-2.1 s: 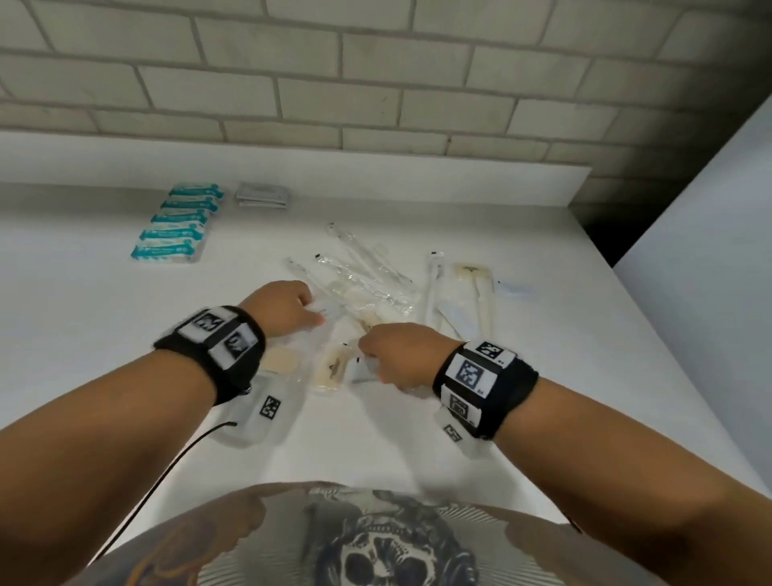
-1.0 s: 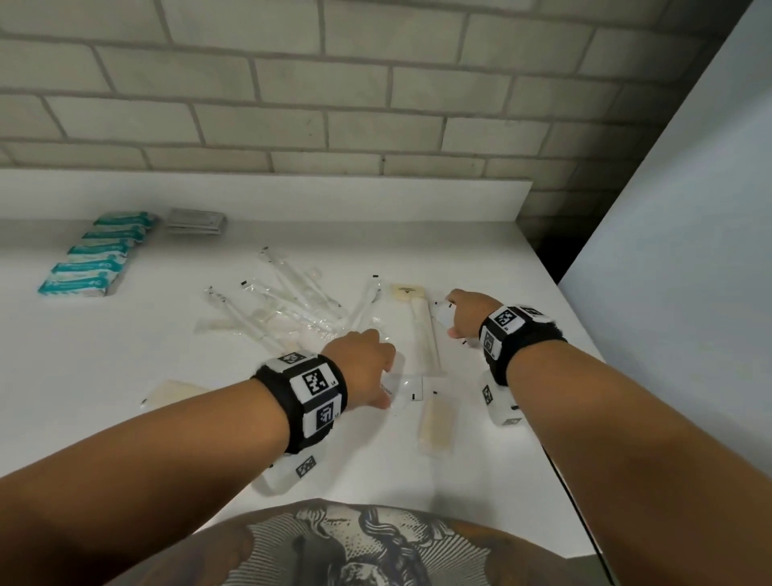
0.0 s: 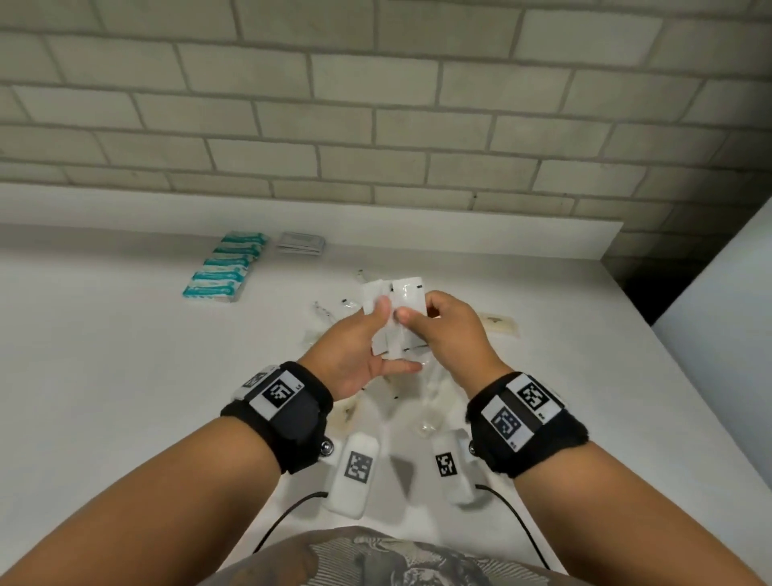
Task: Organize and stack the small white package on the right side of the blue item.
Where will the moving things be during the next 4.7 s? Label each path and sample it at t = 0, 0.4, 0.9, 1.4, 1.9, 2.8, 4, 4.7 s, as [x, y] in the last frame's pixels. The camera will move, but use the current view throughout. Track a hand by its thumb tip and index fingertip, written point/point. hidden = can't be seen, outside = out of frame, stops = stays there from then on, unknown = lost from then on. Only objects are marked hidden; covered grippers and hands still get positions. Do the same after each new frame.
stack of small white sachets: [394, 312] [307, 303] [268, 305] [256, 289] [279, 295] [280, 293] [285, 308] [292, 299]
left hand: [393, 303]/[415, 305] [322, 314]/[326, 297] [282, 317]/[287, 292] [269, 296]/[288, 285] [281, 304]/[303, 299] [287, 296]/[298, 279] [281, 309]/[267, 307] [270, 293]/[275, 282]
right hand: [395, 309]/[417, 325] [334, 284]/[337, 286] [314, 296]/[293, 273] [294, 296]/[304, 308] [306, 295]/[323, 296] [283, 303]/[290, 299] [302, 286]/[309, 284] [266, 294]/[277, 281]

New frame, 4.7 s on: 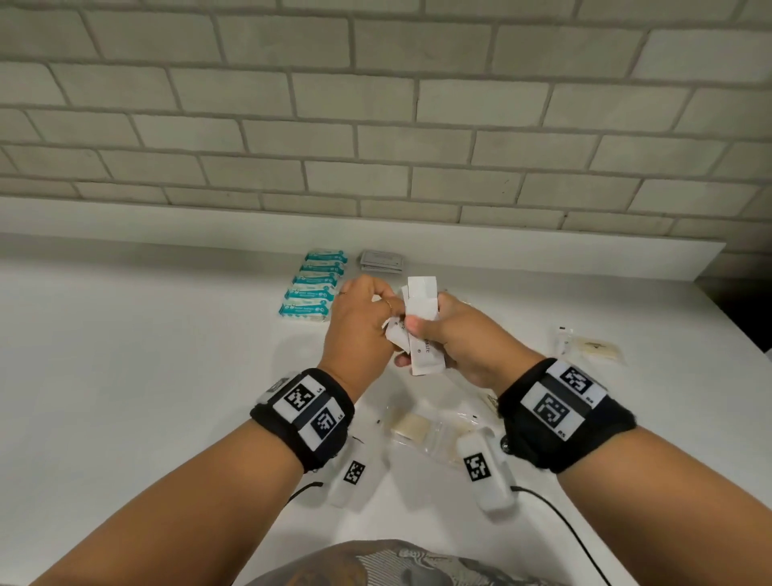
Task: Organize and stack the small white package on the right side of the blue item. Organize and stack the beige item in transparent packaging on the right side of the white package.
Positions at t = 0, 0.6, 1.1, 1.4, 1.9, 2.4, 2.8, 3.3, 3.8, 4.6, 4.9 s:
stack of small white sachets: [421, 326] [439, 318] [392, 326] [409, 350] [378, 317] [385, 300] [386, 295] [386, 289] [384, 286] [378, 282] [378, 282]
left hand: [396, 319]/[403, 309] [405, 332]/[420, 335] [412, 303]/[414, 300] [430, 321]/[445, 317] [376, 279]/[389, 268] [390, 305]/[382, 264] [377, 296]/[381, 282] [378, 296]/[377, 288] [376, 293]/[374, 287] [415, 408]/[409, 383] [411, 450]/[415, 418]
right hand: [401, 322]/[403, 307] [421, 320]/[431, 292] [391, 380]/[417, 259] [395, 387]/[383, 275] [388, 319]/[382, 332] [396, 311]/[400, 312] [390, 291]/[398, 298] [389, 294]/[386, 285] [383, 294]/[383, 282] [450, 413]/[444, 397] [469, 473]/[453, 432]

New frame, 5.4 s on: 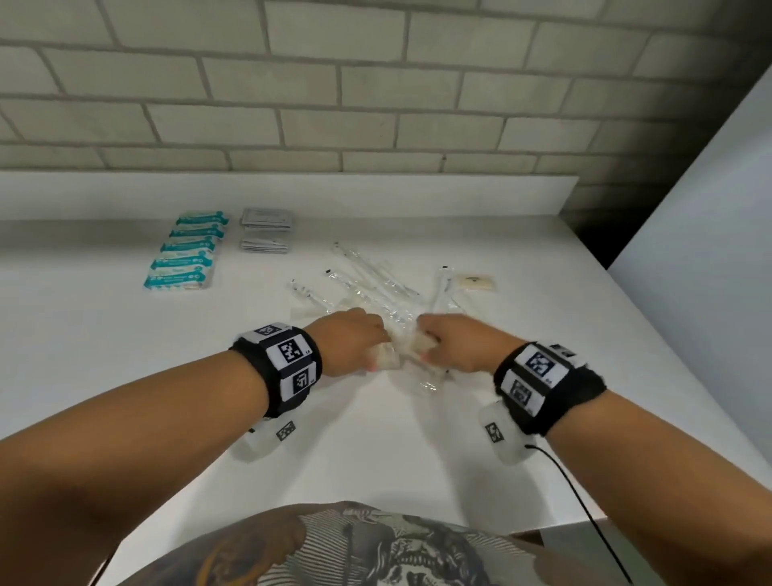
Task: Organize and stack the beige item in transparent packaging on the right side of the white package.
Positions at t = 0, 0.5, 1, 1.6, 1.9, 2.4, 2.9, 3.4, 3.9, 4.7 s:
beige bars in clear wrappers: [385, 355] [401, 351] [421, 331] [330, 298] [330, 312] [393, 280] [350, 250] [266, 277] [172, 291] [160, 320]
beige bar in clear wrapper: [476, 283] [476, 283] [476, 283] [471, 286] [453, 280] hidden hidden hidden hidden hidden
left hand: [376, 365]/[386, 345] [395, 365]/[403, 331] [427, 343]/[416, 322] [339, 307]/[323, 297] [340, 317]/[316, 312] [363, 261]/[392, 273] [317, 218]/[336, 225] [278, 264]/[288, 262] [201, 302]/[205, 276] [161, 320]/[168, 288]
right hand: [423, 350]/[428, 346] [524, 404]/[505, 361] [548, 417]/[508, 391] [490, 303]/[485, 288] [472, 291]/[467, 268] [400, 277]/[399, 256] [365, 241]/[360, 231] [292, 271]/[304, 272] [239, 307]/[227, 308] [242, 331]/[255, 339]

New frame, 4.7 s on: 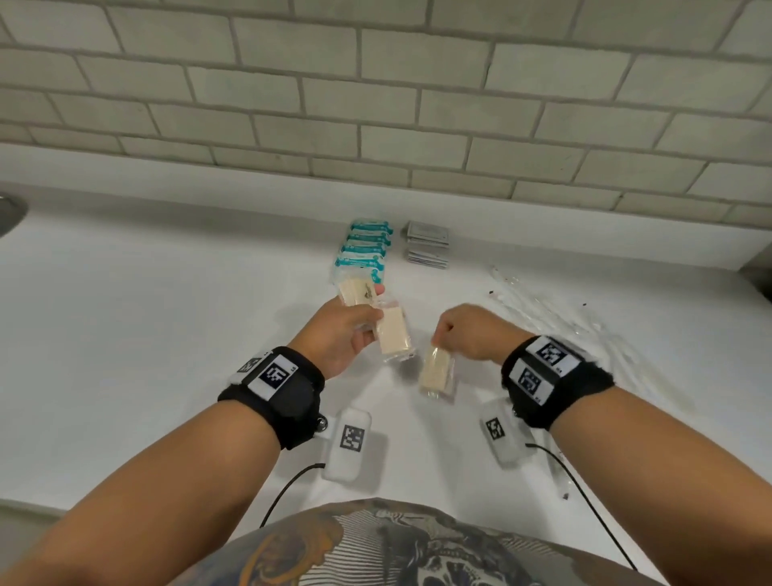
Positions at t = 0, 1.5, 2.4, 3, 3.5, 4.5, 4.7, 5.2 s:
beige bars in clear wrappers: [376, 314] [376, 307] [366, 287] [372, 302] [369, 297] [370, 289] [373, 286] [383, 279]
left hand: [382, 315]/[384, 287] [385, 317]/[397, 303] [391, 301]/[388, 287] [383, 309]/[390, 299] [391, 307]/[396, 291] [402, 292]/[406, 291] [387, 290]/[393, 277] [396, 292]/[400, 280]
right hand: [434, 337]/[441, 346] [434, 360]/[443, 361] [419, 285]/[422, 283] [439, 321]/[440, 325] [392, 275]/[398, 287] [403, 276]/[400, 302] [404, 278]/[416, 278] [405, 288]/[412, 294]

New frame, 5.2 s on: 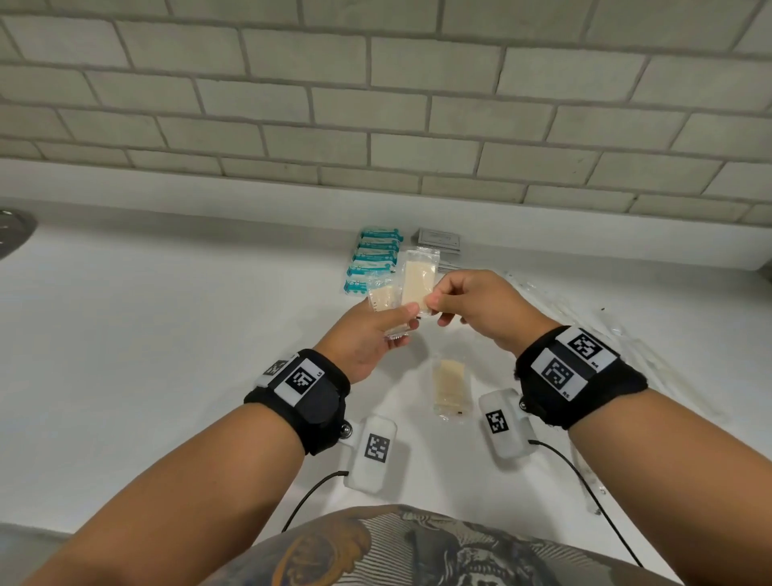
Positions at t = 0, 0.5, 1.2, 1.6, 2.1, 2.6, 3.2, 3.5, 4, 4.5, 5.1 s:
beige bars in clear wrappers: [402, 290] [411, 306] [389, 317] [422, 311] [436, 325] [456, 383] [443, 340] [449, 359] [449, 361] [449, 305] [436, 280]
left hand: [416, 303]/[418, 290] [424, 310]/[421, 297] [405, 324]/[414, 310] [447, 327]/[430, 291] [426, 328]/[429, 320] [450, 381]/[442, 388] [442, 363]/[424, 317] [448, 375]/[439, 318] [448, 380]/[444, 327] [443, 304]/[428, 296] [430, 278]/[423, 281]
right hand: [425, 299]/[432, 305] [435, 291]/[446, 299] [447, 339]/[451, 344] [421, 314]/[432, 317] [442, 300]/[448, 308] [459, 357]/[479, 378] [452, 358]/[457, 334] [457, 378]/[462, 353] [456, 377]/[457, 357] [448, 306]/[456, 312] [452, 279]/[447, 284]

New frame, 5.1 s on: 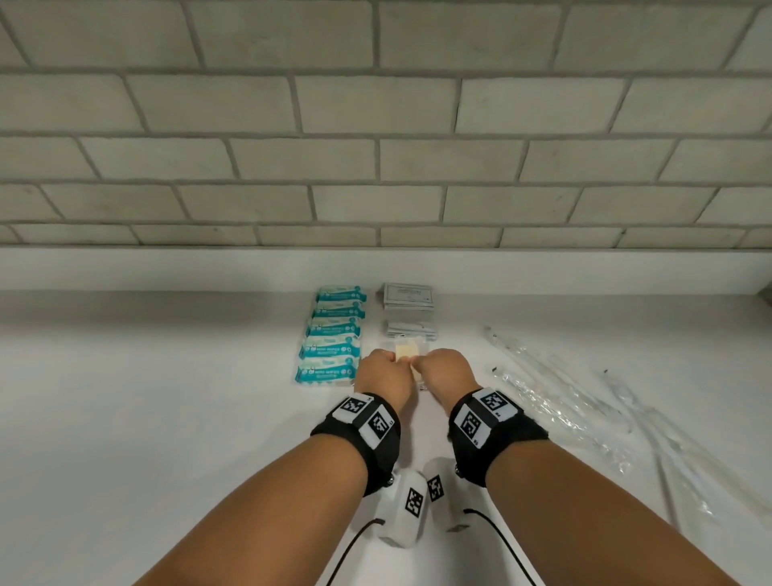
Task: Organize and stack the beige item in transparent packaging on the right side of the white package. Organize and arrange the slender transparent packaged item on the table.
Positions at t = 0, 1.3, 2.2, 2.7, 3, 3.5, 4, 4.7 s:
slender white item in clear sleeve: [552, 375] [552, 375] [552, 375] [552, 375] [550, 385] [519, 403] [500, 347] [505, 363]
slender white item in clear sleeve: [561, 419] [580, 479] [615, 467] [603, 450] [587, 446] [561, 462] [532, 382] [532, 382]
slender white item in clear sleeve: [657, 441] [657, 441] [663, 420] [594, 361] [561, 379] [529, 395] [571, 333] [544, 337]
left hand: [400, 354]/[393, 355] [543, 475]/[505, 418] [589, 499]/[572, 455] [568, 459]/[562, 442] [553, 453]/[544, 429] [523, 473]/[513, 467] [509, 391]/[482, 357] [509, 409]/[524, 397]
right hand: [427, 352]/[421, 355] [671, 546]/[624, 530] [728, 465]/[701, 450] [657, 409]/[640, 397] [617, 414]/[616, 407] [583, 428]/[572, 424] [606, 352]/[597, 340] [565, 349]/[558, 329]

